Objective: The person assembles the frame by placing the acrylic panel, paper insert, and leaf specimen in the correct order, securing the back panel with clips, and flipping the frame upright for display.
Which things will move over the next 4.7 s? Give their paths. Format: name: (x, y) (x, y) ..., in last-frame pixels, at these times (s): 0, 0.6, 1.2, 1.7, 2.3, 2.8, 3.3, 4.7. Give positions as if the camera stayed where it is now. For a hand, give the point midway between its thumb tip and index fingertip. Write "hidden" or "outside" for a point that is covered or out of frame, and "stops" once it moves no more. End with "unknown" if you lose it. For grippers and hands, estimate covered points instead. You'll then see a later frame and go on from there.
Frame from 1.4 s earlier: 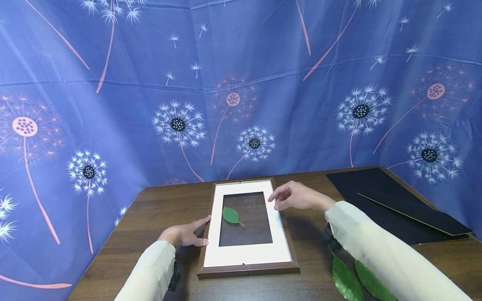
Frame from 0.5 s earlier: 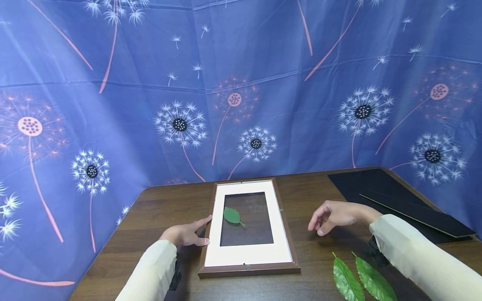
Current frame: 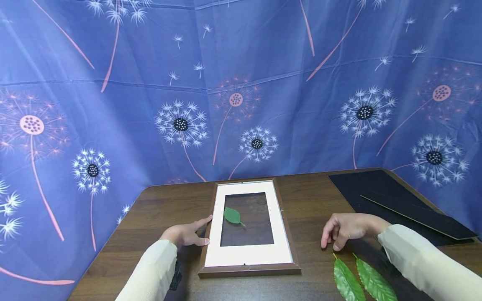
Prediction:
light green leaf: (348, 281) (348, 281) (336, 280) (324, 272) (302, 227) (288, 199) (271, 193) (243, 204)
right hand: (336, 253) (342, 262) (343, 264) (340, 258) (324, 231) (310, 211) (293, 206) (266, 211)

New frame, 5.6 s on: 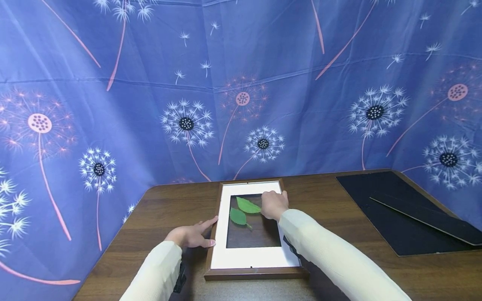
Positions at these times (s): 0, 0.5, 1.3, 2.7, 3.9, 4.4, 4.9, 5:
large serrated green leaf: (388, 289) (388, 289) (388, 289) (388, 289) (388, 289) (374, 287) (358, 279) (355, 274)
right hand: (271, 212) (269, 213) (274, 202) (339, 215) (376, 264) stops

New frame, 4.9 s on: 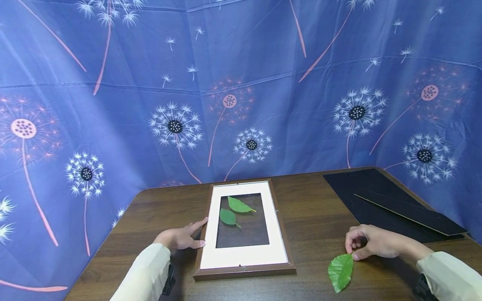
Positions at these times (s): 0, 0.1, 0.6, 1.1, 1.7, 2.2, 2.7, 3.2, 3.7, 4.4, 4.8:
large serrated green leaf: (340, 272) (338, 267) (328, 243) (324, 237) (304, 218) (278, 215) (256, 219) (250, 223) stops
right hand: (359, 259) (358, 257) (354, 248) (350, 244) (328, 226) (299, 223) (278, 226) (270, 232) (267, 234) (262, 234) (261, 233)

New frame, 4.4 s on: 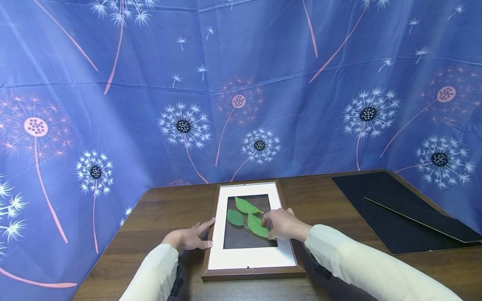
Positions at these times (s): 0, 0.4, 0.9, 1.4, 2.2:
right hand: (270, 236) (270, 235) (279, 224) (297, 210) (347, 202)

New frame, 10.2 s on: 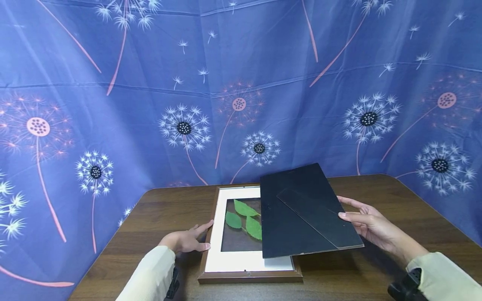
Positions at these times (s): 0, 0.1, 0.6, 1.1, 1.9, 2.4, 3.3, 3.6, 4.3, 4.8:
black back panel with stand: (306, 212) (301, 213) (280, 220) (264, 221) (250, 222) (248, 223) (249, 227) (249, 226) (249, 226) (259, 227)
wooden picture frame with white mat: (248, 228) (248, 228) (248, 228) (248, 228) (248, 228) (248, 228) (248, 228) (248, 228) (249, 229) (259, 229)
right hand: (347, 208) (342, 209) (318, 212) (302, 214) (286, 216) (284, 221) (284, 229) (284, 228) (285, 228) (294, 228)

